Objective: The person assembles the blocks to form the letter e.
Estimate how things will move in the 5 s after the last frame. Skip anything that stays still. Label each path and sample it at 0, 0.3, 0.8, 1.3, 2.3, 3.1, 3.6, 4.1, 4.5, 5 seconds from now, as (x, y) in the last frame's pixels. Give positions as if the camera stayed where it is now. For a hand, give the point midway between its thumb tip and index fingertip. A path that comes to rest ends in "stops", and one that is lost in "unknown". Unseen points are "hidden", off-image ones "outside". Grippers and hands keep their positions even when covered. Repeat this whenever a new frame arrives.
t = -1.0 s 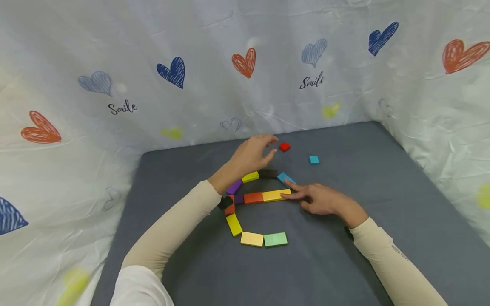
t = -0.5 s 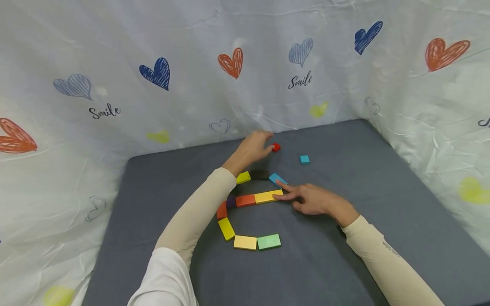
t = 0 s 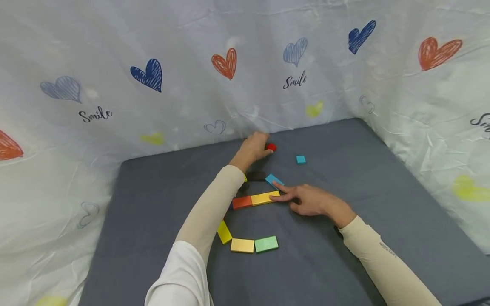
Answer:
small red square block: (271, 147) (273, 147) (266, 149) (247, 147) (289, 231) (283, 236) stops
left hand: (270, 145) (273, 149) (263, 151) (251, 150) (290, 235) (285, 240) (284, 240) (288, 225) (284, 203) (283, 186)

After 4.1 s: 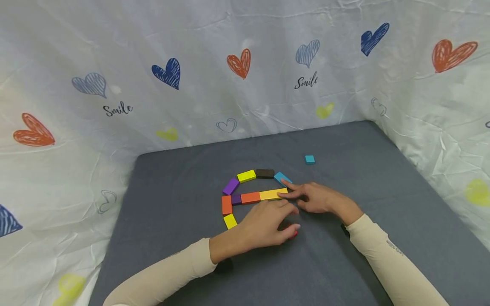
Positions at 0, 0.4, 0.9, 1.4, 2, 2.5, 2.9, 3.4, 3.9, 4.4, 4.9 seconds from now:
small teal square block: (310, 159) (310, 159) (310, 159) (310, 159) (312, 158) (301, 157) (285, 147) (274, 165) (289, 212) (291, 215) (294, 216)
left hand: (296, 221) (293, 198) (292, 183) (306, 157) (312, 157) (301, 156) (285, 149) (275, 166) (287, 211) (286, 213) (284, 221)

